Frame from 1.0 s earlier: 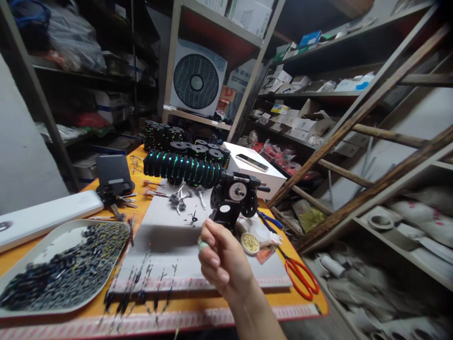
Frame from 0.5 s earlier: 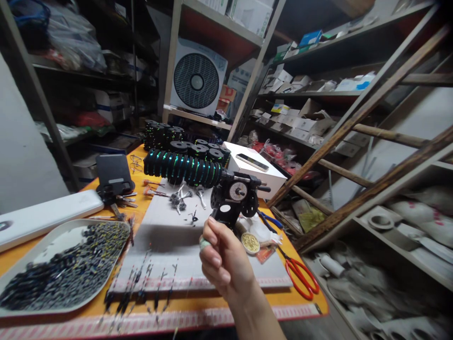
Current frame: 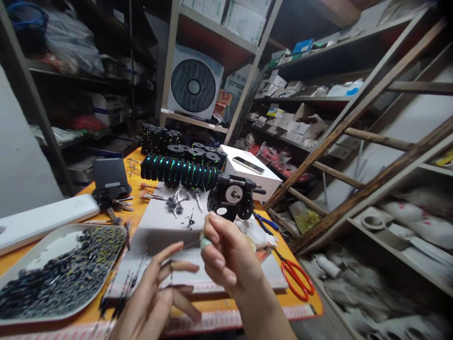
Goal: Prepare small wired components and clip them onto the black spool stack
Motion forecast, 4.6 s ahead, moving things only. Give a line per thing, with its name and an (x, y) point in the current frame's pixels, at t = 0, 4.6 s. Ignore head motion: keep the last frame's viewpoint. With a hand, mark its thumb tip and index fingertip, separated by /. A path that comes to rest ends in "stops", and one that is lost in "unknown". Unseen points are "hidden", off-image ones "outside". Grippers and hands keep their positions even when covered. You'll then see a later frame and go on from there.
right hand: (209, 211)/(213, 238) (193, 229)/(181, 248)

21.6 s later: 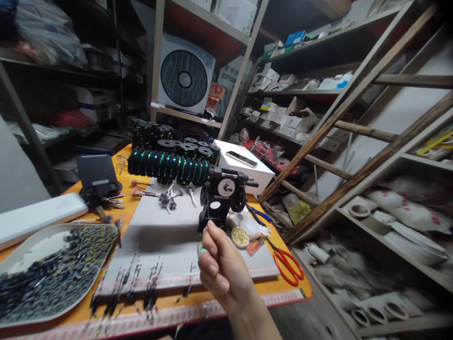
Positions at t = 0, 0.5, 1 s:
thin wire with small black beads: (209, 222) (211, 221) (199, 252)
right hand: (210, 224)/(212, 251) (214, 222)/(215, 251) (217, 202)/(222, 239)

